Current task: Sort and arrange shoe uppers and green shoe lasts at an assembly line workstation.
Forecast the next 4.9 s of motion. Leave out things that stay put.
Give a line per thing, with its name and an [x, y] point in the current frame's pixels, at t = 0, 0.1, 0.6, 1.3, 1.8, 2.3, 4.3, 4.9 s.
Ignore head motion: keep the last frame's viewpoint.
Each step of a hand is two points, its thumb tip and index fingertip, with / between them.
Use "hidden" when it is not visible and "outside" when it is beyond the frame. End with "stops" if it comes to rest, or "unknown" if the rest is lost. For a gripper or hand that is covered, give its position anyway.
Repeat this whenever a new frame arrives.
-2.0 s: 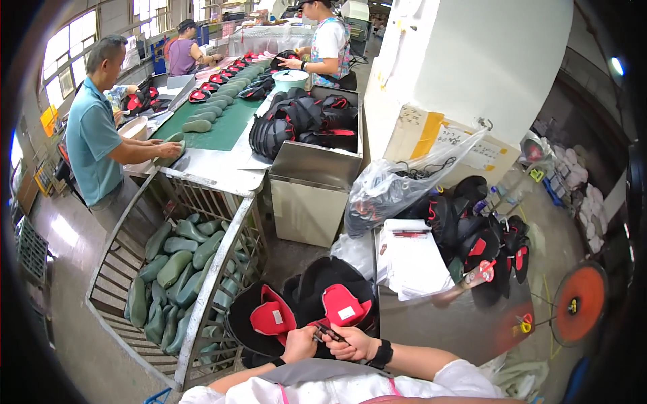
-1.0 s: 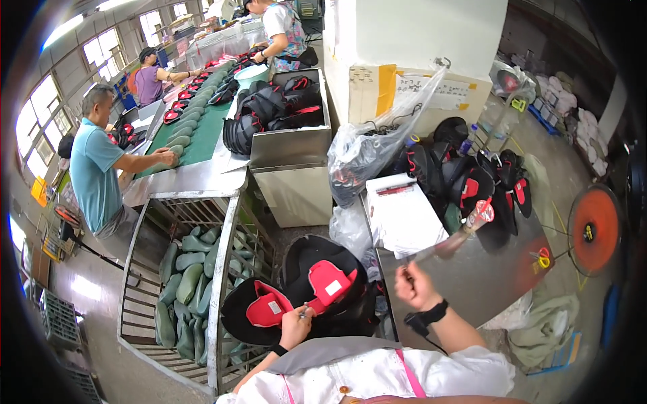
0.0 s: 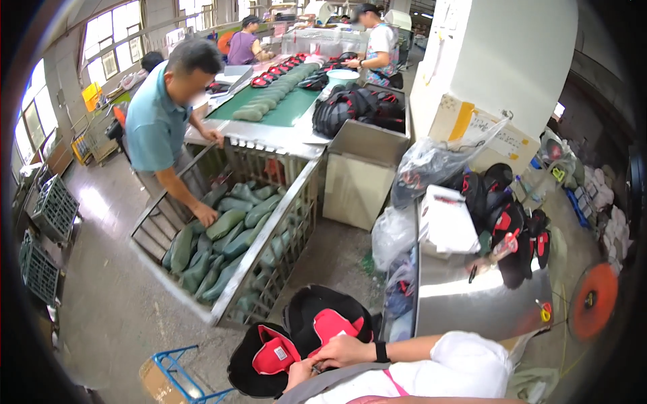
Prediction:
stack of black and red shoe uppers: [265, 359] [249, 382] outside [79, 366] [65, 269] [63, 211] [146, 92] [189, 38]
stack of black and red shoe uppers: [329, 321] [305, 341] [190, 398] [91, 326] [83, 236] [84, 192] [166, 81] [195, 40]
thin gray tie string: [314, 369] [300, 385] outside [97, 355] [84, 264] [77, 214] hidden [186, 42]
left hand: [320, 367]/[322, 358] [304, 381]/[307, 374] outside [94, 348]/[99, 351] [85, 259]/[87, 261] [79, 209]/[80, 211] [147, 94]/[147, 95] [187, 41]/[186, 44]
right hand: [323, 365]/[317, 358] [305, 382]/[302, 377] outside [97, 297]/[95, 295] [83, 250]/[83, 249] [77, 208]/[80, 211] [163, 84]/[161, 86] [185, 47]/[188, 47]

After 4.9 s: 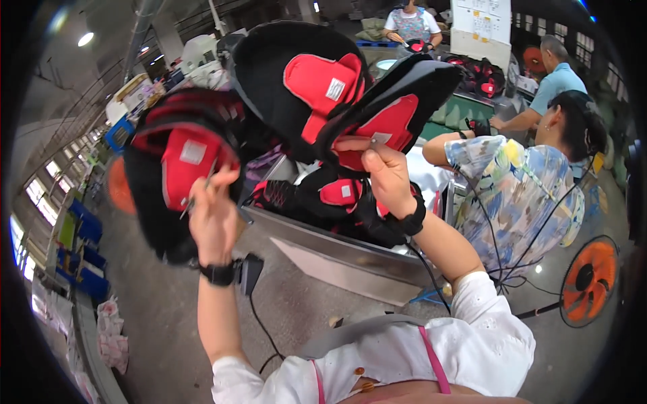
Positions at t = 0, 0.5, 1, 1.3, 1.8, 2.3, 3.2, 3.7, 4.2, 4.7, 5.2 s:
stack of black and red shoe uppers: [184, 167] [305, 150] [308, 155] [305, 166] [305, 166] [305, 166] hidden hidden hidden hidden hidden
stack of black and red shoe uppers: [339, 96] [391, 143] [390, 156] [390, 156] [390, 156] [390, 156] [390, 156] hidden hidden hidden hidden
thin gray tie string: [198, 194] [330, 154] [321, 174] [308, 202] [271, 249] [274, 337] outside hidden hidden hidden hidden
left hand: [195, 187]/[212, 201] [335, 151]/[338, 159] [321, 176]/[318, 179] [306, 218]/[305, 217] [158, 291]/[167, 296] [256, 308]/[266, 301] outside unknown
right hand: [369, 151]/[344, 149] [381, 171]/[379, 175] [366, 199]/[363, 180] [351, 205]/[354, 185] [251, 286]/[253, 283] [285, 365]/[288, 365] unknown

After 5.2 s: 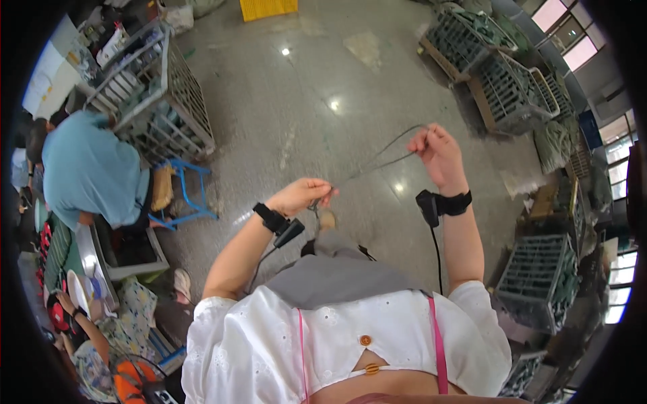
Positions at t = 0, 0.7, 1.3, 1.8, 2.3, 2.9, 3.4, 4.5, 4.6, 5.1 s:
thin gray tie string: [372, 166] [271, 90] [250, 23] [214, 14] [200, 7] [185, 8] [180, 4] [173, 23] hidden hidden
left hand: [329, 189]/[334, 197] [272, 87]/[272, 91] [245, 22]/[248, 26] [211, 14]/[214, 14] [202, 9]/[201, 9] [184, 7]/[184, 9] [178, 1]/[178, 3] [166, 17]/[156, 22] stops
right hand: [430, 133]/[428, 140] [272, 87]/[264, 86] [253, 23]/[255, 26] [215, 13]/[218, 15] [199, 5]/[201, 6] [186, 7]/[187, 10] [181, 6]/[181, 7] [174, 21]/[175, 21] [178, 24]/[178, 26] [183, 20]/[182, 22]

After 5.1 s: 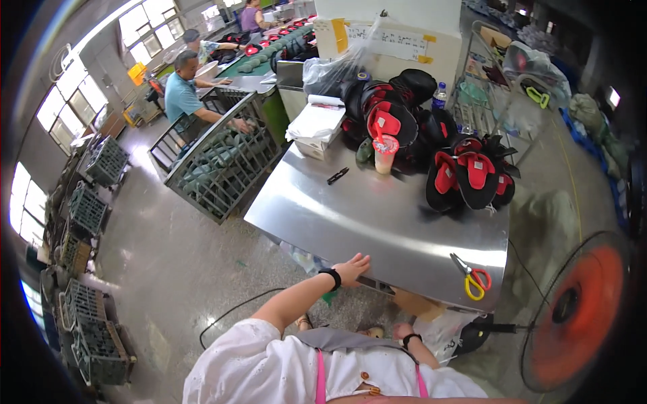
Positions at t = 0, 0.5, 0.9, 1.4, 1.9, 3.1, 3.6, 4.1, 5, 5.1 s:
drink cup with red lid and straw: [384, 154] [384, 154] [384, 154] [384, 154] [383, 154] [182, 118] [220, 86] [229, 64] [245, 48] [245, 46]
left hand: [355, 285]/[366, 265] [268, 308]/[272, 305] [209, 312]/[209, 312] [219, 265]/[222, 266] [216, 249]/[219, 250] [203, 148]/[201, 141] [232, 117]/[231, 112] [243, 98]/[242, 95] [253, 78]/[252, 75] [254, 73]/[254, 70]
right hand: [391, 333]/[390, 330] [355, 269]/[357, 273] [362, 228]/[370, 239] [389, 202]/[406, 208] [404, 170]/[415, 174] [195, 141]/[203, 126] [226, 101]/[229, 98] [237, 77]/[239, 76] [248, 58]/[250, 59] [248, 56]/[250, 56]

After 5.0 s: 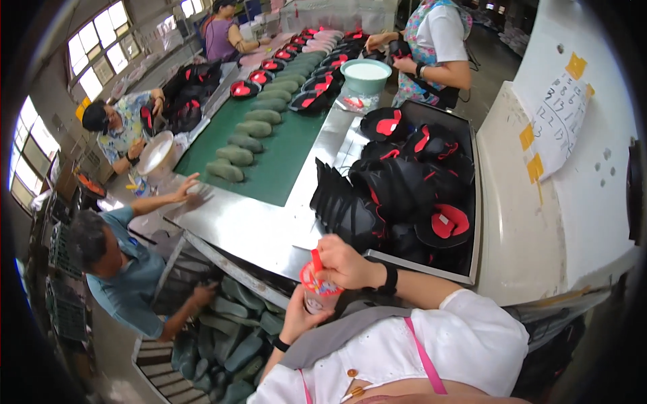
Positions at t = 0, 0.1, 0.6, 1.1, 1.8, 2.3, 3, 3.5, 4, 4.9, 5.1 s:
drink cup with red lid and straw: [320, 286] [315, 277] [315, 271] [313, 274] [307, 299] [314, 337] [314, 336] [311, 336] [314, 335] [316, 341] [311, 345]
left hand: [332, 311]/[315, 284] [333, 302]/[316, 273] [322, 289]/[316, 260] [323, 294]/[314, 263] [323, 296]/[290, 275] [331, 318]/[276, 313] [334, 316]/[277, 316] [328, 316]/[276, 316] [332, 317]/[279, 316] [333, 320]/[282, 319] unknown
right hand: [315, 279]/[318, 272] [313, 274]/[315, 265] [299, 246]/[297, 241] [303, 252]/[298, 249] [320, 324]/[313, 315] [330, 379]/[324, 383] [338, 386]/[336, 388] [337, 389]/[334, 388] [338, 391]/[336, 390] [339, 392]/[338, 392] [342, 395]/[338, 390]

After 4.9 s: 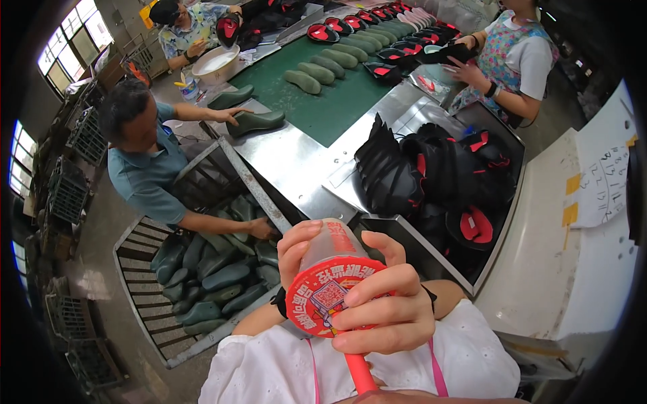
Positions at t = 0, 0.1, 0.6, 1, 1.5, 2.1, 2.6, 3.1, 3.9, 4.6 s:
drink cup with red lid and straw: [335, 278] [336, 277] [339, 275] [340, 275] [337, 277] [335, 275] [305, 206] [302, 203] [357, 199] [359, 202]
right hand: [339, 345]/[338, 344] [341, 349]/[339, 342] [342, 347]/[343, 340] [341, 352]/[341, 338] [338, 345]/[339, 335] [344, 324]/[346, 303] [357, 239]/[363, 204] [344, 251]/[349, 215] [375, 225]/[357, 198] [373, 229]/[357, 203]

